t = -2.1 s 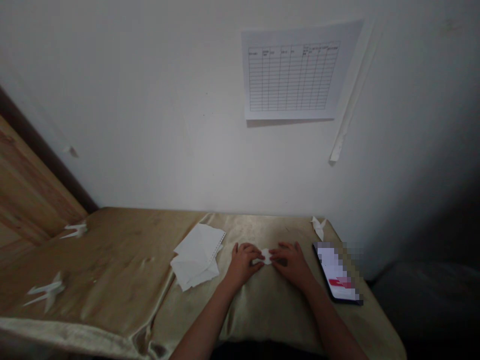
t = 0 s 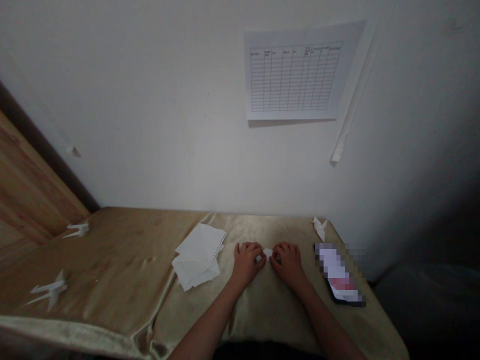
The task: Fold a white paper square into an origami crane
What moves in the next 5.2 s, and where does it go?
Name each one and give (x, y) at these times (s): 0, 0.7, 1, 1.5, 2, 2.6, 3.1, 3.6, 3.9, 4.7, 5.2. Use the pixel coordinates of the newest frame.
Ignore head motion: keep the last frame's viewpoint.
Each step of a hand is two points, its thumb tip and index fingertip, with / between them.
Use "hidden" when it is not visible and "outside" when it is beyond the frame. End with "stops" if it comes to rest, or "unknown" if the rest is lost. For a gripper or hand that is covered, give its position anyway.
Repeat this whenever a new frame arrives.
left hand: (265, 260)/(265, 258) (261, 261)/(266, 257) (259, 262)/(266, 257) (256, 263)/(265, 257) (266, 260)/(266, 257) (260, 261)/(267, 256) (256, 262)/(265, 256) (260, 261)/(266, 255) (264, 262)/(264, 252) (266, 265)/(265, 253) (255, 264)/(267, 251)

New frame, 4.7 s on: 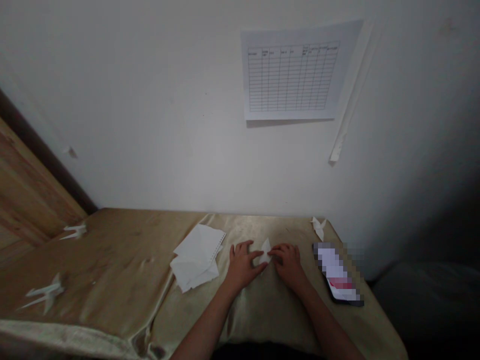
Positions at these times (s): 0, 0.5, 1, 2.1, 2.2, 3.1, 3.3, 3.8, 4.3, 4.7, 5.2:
left hand: (265, 265)/(264, 253) (255, 264)/(266, 251) (262, 264)/(263, 254) (261, 258)/(262, 254) (261, 258)/(262, 254) (263, 260)/(263, 254) (264, 260)/(262, 254) (260, 260)/(262, 253) (254, 262)/(262, 254) (258, 261)/(262, 254) (262, 261)/(262, 253)

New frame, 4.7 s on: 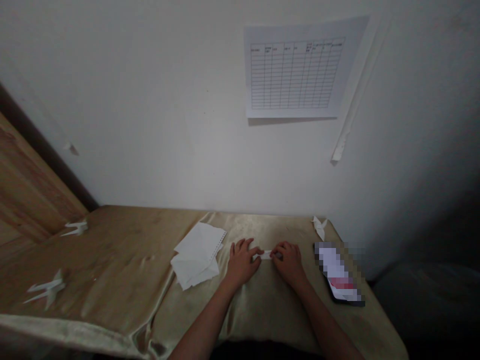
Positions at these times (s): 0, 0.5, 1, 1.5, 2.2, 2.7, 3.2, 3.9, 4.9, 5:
white folded origami paper: (266, 255) (266, 254) (267, 255) (267, 255) (266, 255) (265, 245) (265, 247) (266, 251) stops

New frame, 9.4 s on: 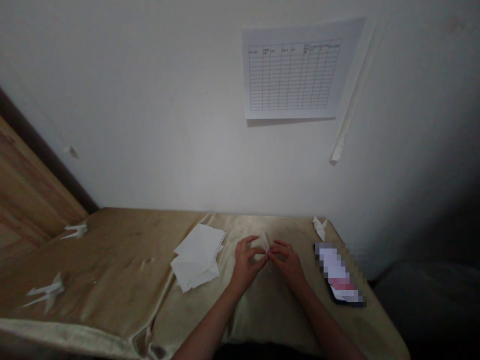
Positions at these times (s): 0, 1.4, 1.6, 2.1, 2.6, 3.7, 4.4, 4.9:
white folded origami paper: (267, 250) (268, 252) (267, 251) (266, 252) (266, 250) (266, 254) (265, 259) (265, 260)

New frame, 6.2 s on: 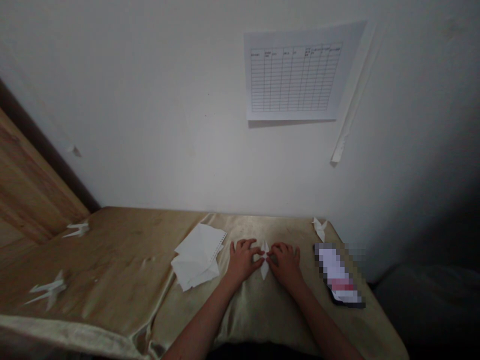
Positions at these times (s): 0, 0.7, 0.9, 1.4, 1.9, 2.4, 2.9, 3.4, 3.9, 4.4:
left hand: (262, 261)/(264, 255) (263, 282)/(263, 253) (260, 269)/(261, 256) (256, 261)/(262, 251) (256, 259)/(262, 249) (257, 256)/(260, 248) (257, 256)/(262, 249) (258, 251)/(263, 241) (260, 258)/(265, 252) (260, 252)/(264, 244)
right hand: (269, 258)/(269, 255) (268, 273)/(266, 255) (270, 268)/(266, 255) (267, 265)/(264, 258) (268, 265)/(264, 258) (264, 271)/(263, 255) (264, 271)/(263, 255) (265, 270)/(262, 255) stops

